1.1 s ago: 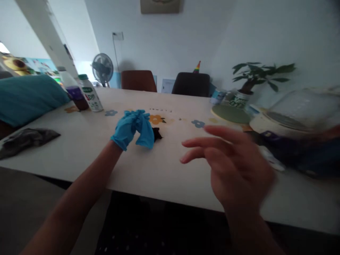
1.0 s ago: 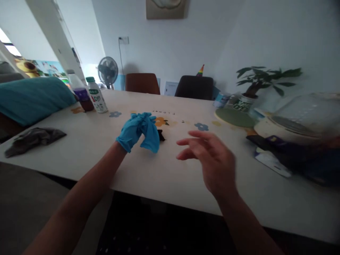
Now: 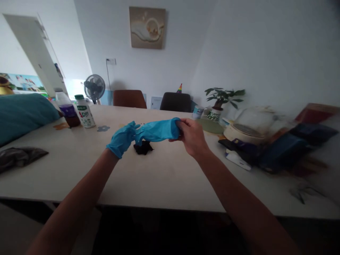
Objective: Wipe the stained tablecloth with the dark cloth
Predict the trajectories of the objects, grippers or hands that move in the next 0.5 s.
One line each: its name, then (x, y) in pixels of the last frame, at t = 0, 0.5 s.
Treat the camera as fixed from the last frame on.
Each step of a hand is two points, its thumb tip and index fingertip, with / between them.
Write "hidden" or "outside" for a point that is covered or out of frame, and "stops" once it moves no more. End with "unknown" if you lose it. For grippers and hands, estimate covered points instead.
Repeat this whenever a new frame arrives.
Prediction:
blue rubber glove: (158, 130) (169, 140)
right hand: (170, 119)/(174, 123) (164, 117)/(168, 120)

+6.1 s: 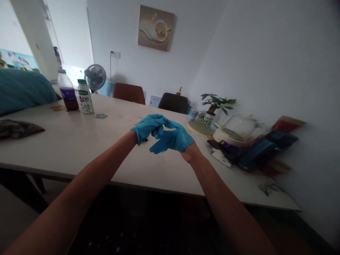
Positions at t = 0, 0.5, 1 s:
left hand: (166, 120)/(164, 126) (161, 126)/(162, 128) unknown

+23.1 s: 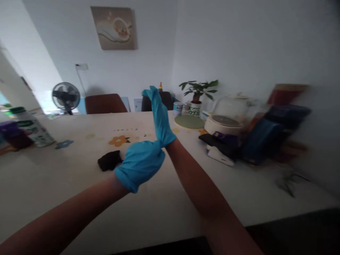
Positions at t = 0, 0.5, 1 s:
left hand: (154, 151)/(155, 154) (169, 172)/(161, 175) (69, 153)/(76, 149)

